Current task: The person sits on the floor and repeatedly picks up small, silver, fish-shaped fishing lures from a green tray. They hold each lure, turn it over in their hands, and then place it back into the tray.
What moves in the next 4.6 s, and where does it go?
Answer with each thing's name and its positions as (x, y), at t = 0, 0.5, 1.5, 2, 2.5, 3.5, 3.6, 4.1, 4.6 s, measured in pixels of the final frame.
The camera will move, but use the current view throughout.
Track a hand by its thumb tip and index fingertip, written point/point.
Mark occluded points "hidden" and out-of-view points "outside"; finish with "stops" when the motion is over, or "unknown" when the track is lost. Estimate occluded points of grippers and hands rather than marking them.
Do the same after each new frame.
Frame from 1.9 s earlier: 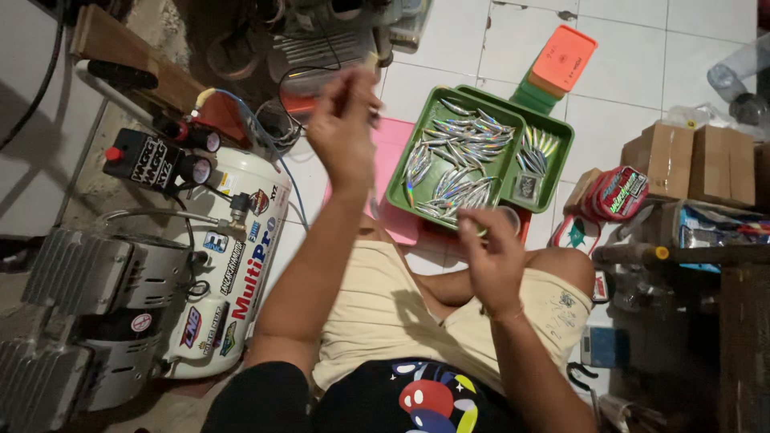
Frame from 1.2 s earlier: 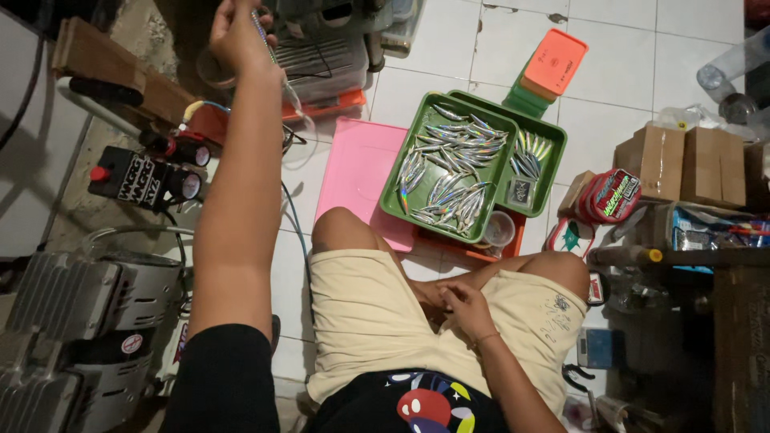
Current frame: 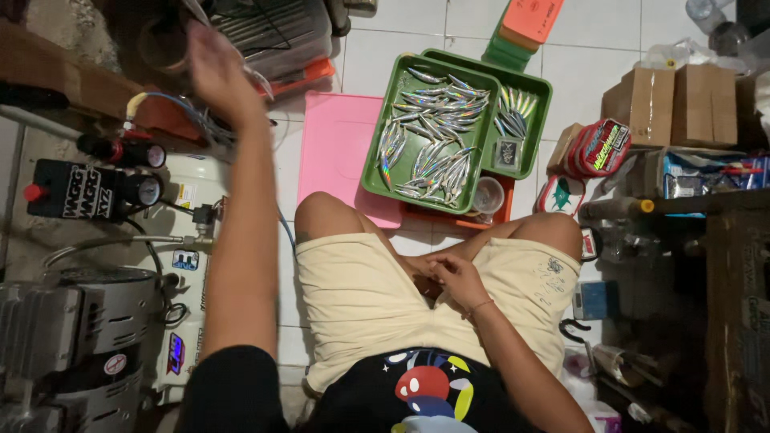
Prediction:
small silver fishing lure: hidden (419, 165) (430, 189) (437, 220) (464, 231) (495, 271) (496, 272) (501, 264) (550, 270)
left hand: (220, 40)/(193, 29) (422, 172)/(419, 161) (431, 192)/(431, 184) (440, 228)/(444, 223) (469, 251)/(476, 237) (490, 269)/(499, 287) (490, 270)/(493, 291) (468, 265)/(465, 279) (438, 175)/(433, 166)
right hand: (434, 264)/(426, 261) (439, 268)/(433, 252) (535, 268)/(530, 254) (568, 291)/(569, 279) (560, 284)/(564, 279) (515, 270)/(519, 259) (507, 267)/(511, 258) (541, 262)/(541, 271) (564, 273)/(563, 273)

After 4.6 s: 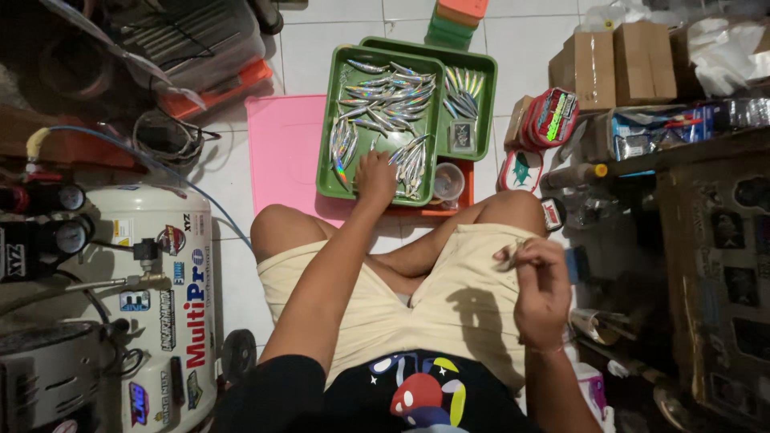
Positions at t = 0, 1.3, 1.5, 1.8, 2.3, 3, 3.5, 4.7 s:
holographic silver fishing lure: hidden (376, 235) (381, 234) (378, 231) (390, 232) (431, 261) (432, 259) (416, 261)
left hand: (394, 167)/(388, 158) (363, 239)/(366, 215) (370, 238)/(372, 214) (377, 244)/(375, 218) (388, 242)/(387, 215) (446, 267)/(447, 244) (441, 267)/(440, 247) (418, 260)/(417, 256)
right hand: (522, 256)/(520, 258) (420, 261)/(415, 258) (422, 260)/(421, 257) (517, 237)/(522, 228) (531, 264)/(531, 257) (479, 255)/(477, 245) (454, 248)/(456, 239) (421, 267)/(427, 260)

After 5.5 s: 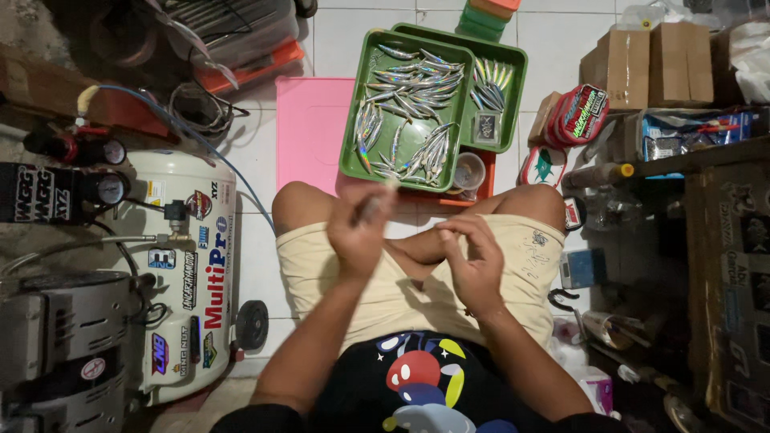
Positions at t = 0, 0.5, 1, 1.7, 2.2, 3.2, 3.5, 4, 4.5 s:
holographic silver fishing lure: (369, 208) hidden hidden (155, 25) hidden hidden hidden hidden hidden
holographic silver fishing lure: hidden hidden hidden hidden hidden (363, 149) (358, 175) (408, 196) (452, 211)
left hand: (388, 193)/(381, 186) outside outside outside (257, 72)/(223, 69) (372, 148)/(366, 142) (356, 170)/(356, 164) (401, 186)/(412, 174) (445, 220)/(452, 191)
right hand: (442, 230)/(439, 223) (407, 242)/(402, 243) (407, 247)/(402, 248) (407, 245)/(404, 247) (408, 245)/(404, 247) (537, 275)/(548, 266) (537, 268)/(548, 256) (554, 259)/(557, 251) (530, 248)/(534, 245)

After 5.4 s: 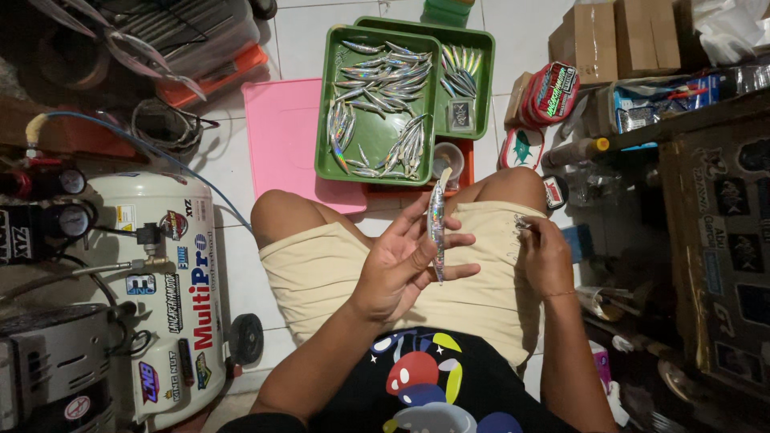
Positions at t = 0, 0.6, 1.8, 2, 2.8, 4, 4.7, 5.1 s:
holographic silver fishing lure: (437, 229) (440, 236) (437, 247) (438, 245) (424, 227) (450, 249) (467, 240) (507, 221)
left hand: (435, 243)/(435, 193) (432, 247)/(446, 204) (427, 256)/(442, 209) (429, 256)/(440, 209) (459, 264)/(419, 199) (459, 249)/(463, 257) (442, 242)/(445, 267) (394, 184)/(393, 180)
right hand: (524, 231)/(525, 221) (526, 224)/(524, 213) (502, 226)/(498, 216) (501, 226)/(498, 217) (495, 227)/(492, 217) (470, 228)/(473, 219) (504, 215)/(514, 226) (542, 204)/(545, 217)

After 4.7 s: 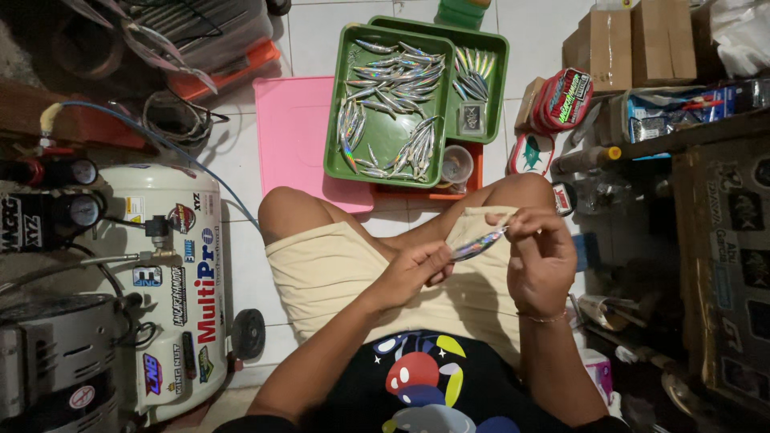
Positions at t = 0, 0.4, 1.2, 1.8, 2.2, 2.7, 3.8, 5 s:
holographic silver fishing lure: (476, 245) (520, 229) (505, 234) (481, 230) (468, 249) (463, 263) (465, 278) (399, 227)
large rainbow silver fishing lure: (348, 156) (348, 156) (391, 175) (424, 189) (432, 209) (432, 211) (442, 222) (389, 169)
left hand: (451, 247)/(453, 272) (403, 185)/(402, 182) (354, 135)/(352, 135) (412, 190)/(414, 164) (424, 212)/(419, 183) (410, 202)/(418, 188) (418, 208)/(411, 209) (390, 179)/(399, 158)
right hand: (516, 223)/(525, 234) (556, 214)/(558, 227) (521, 225)/(525, 228) (485, 225)/(494, 226) (475, 244)/(481, 248) (470, 248)/(481, 252) (485, 245)/(501, 251) (555, 240)/(555, 233)

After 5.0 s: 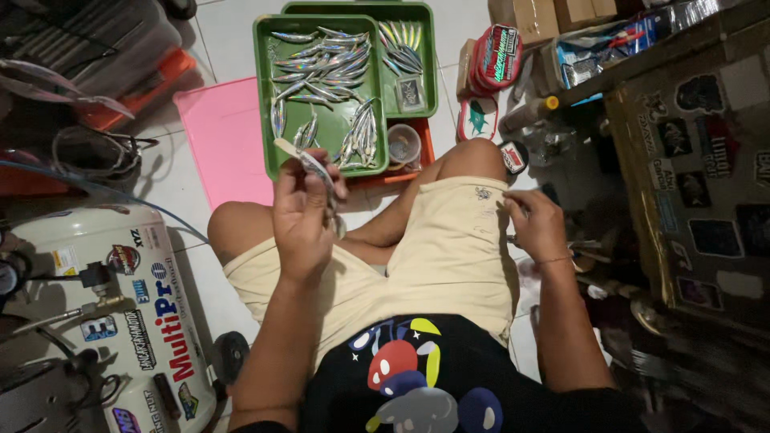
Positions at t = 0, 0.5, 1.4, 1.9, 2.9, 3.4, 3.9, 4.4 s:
large rainbow silver fishing lure: (313, 166) (325, 162) (374, 207) (373, 209) outside outside outside outside
left hand: (314, 177)/(320, 152) (316, 163)/(326, 145) (389, 204)/(382, 189) (383, 210)/(376, 197) outside outside outside outside
right hand: (506, 200)/(505, 194) (469, 208)/(466, 205) (397, 195)/(403, 183) (391, 196)/(394, 188) (350, 252)/(343, 248) stops

